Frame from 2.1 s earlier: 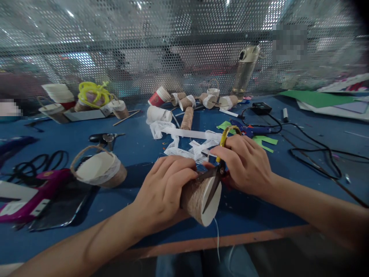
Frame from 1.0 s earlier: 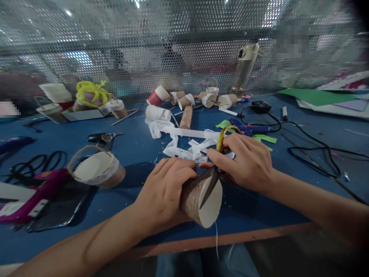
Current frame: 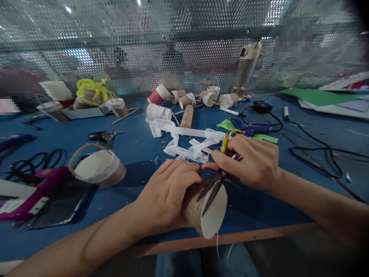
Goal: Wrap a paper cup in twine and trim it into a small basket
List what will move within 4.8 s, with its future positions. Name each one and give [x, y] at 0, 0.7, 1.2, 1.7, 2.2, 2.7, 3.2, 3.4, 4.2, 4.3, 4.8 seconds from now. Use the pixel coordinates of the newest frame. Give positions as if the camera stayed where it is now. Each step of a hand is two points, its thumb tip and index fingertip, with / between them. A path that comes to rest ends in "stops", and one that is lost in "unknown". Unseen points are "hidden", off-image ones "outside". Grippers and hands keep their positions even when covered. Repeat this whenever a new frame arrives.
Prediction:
twine-wrapped paper cup: [205, 209] [207, 212] [208, 219] [209, 221] [209, 221] [209, 223] stops
scissors with red and yellow handles: [220, 175] [221, 177] [222, 181] [222, 183] [222, 184] [223, 186] [222, 186] [221, 186] [221, 188] stops
left hand: [206, 205]/[201, 186] [207, 211]/[205, 189] [213, 224]/[208, 193] [212, 222]/[207, 193] [211, 221]/[208, 196] [205, 211]/[207, 198] [202, 208]/[207, 199] [202, 207]/[207, 199] [208, 217]/[209, 200] [212, 226]/[210, 200] [210, 223]/[209, 200]
right hand: [213, 157]/[214, 156] [212, 161]/[214, 158] [214, 161]/[216, 162] [212, 163]/[215, 163] [212, 163]/[217, 165] [212, 163]/[213, 164] [211, 164]/[216, 167] [215, 161]/[213, 166] [213, 166]/[215, 169] [213, 167]/[216, 169] [215, 166]/[217, 172]

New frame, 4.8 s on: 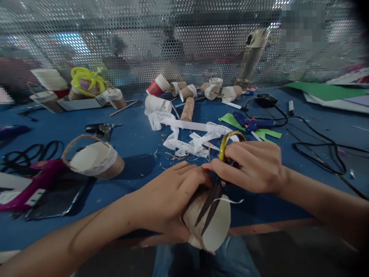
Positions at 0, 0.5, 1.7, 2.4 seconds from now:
twine-wrapped paper cup: [208, 220] [208, 221] [198, 198] [198, 192]
scissors with red and yellow handles: [221, 183] [220, 186] [235, 153] [230, 160]
left hand: [209, 217]/[209, 195] [214, 237]/[211, 194] [190, 179]/[195, 181] [197, 193]/[203, 174]
right hand: [215, 160]/[218, 166] [213, 161]/[211, 164] [219, 151]/[215, 146] [214, 162]/[211, 157]

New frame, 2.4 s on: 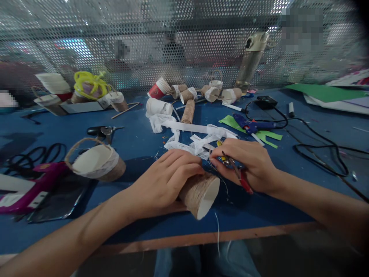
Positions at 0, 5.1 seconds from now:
scissors with red and yellow handles: [231, 162] [244, 159]
right hand: [215, 165]/[212, 160] [207, 172]/[210, 155]

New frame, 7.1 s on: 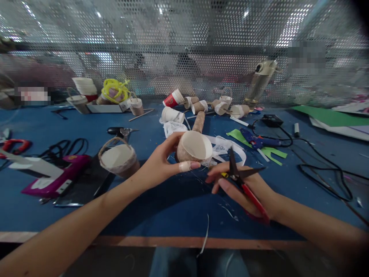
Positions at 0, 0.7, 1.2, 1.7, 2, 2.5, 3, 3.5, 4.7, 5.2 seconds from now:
twine-wrapped paper cup: [194, 151] [203, 192] [205, 208] [205, 208] [205, 206] [206, 218] [210, 232] [210, 235] [210, 227] [209, 195]
scissors with red and yellow handles: [238, 178] [249, 153] [270, 154] [271, 159] stops
white lace ribbon: [219, 145] [219, 145] [219, 145] [219, 145] [219, 145] [219, 145] [204, 139] stops
left hand: [199, 167]/[194, 140] [194, 223]/[211, 174] [196, 250]/[212, 190] [191, 221]/[212, 190] [193, 216]/[213, 192] [194, 230]/[216, 205] [195, 275]/[222, 215] [192, 256]/[222, 218] [195, 260]/[217, 206] [201, 218]/[211, 177]
right hand: [216, 184]/[207, 177] [233, 153]/[236, 145] [267, 153]/[263, 145] [217, 189]/[216, 189] [221, 188]/[217, 186] [220, 179]/[217, 182] [220, 147]/[218, 146] [207, 159]/[199, 161] [242, 80]/[238, 82] unknown

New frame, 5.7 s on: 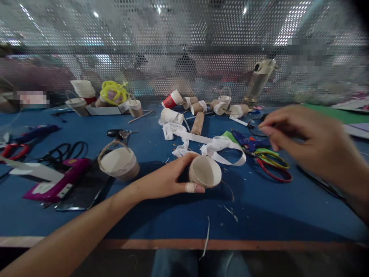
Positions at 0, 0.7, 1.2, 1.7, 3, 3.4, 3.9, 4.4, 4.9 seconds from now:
twine-wrapped paper cup: [205, 172] [209, 182] [195, 155] [196, 159] [193, 161] stops
thin pale strand: hidden [216, 157] [212, 154] [206, 163] [210, 154] [210, 155] [209, 157] [208, 161] [207, 155]
left hand: [205, 193]/[205, 163] [205, 208]/[211, 168] [195, 161]/[190, 144] [201, 170]/[204, 165] [186, 151]/[195, 149] [192, 159]/[194, 157] [189, 151]/[193, 154] [192, 156]/[194, 157] [181, 145]/[183, 143]

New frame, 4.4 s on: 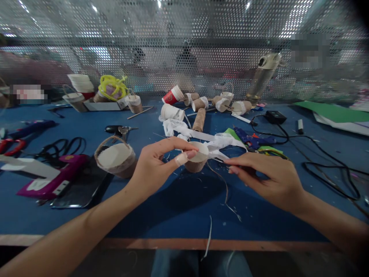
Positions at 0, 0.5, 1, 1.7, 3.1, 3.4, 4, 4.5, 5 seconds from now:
thin pale strand: [211, 158] [210, 151] [213, 154] [213, 154] [217, 163] [221, 161] [224, 167] [221, 171] [219, 174]
left hand: [195, 152]/[196, 153] [183, 141]/[185, 139] [187, 150]/[190, 148] [185, 151]/[189, 143] [187, 154]/[194, 151] [193, 163]/[191, 161] [205, 181]/[211, 179] [210, 192]/[198, 186] [210, 191]/[191, 180]
right hand: [234, 168]/[225, 165] [237, 163]/[232, 161] [237, 163]/[234, 161] [240, 163]/[238, 165] [243, 168]/[240, 170] [249, 167]/[247, 167] [247, 169]/[244, 172] [245, 172]/[244, 172] [241, 175]/[240, 175]

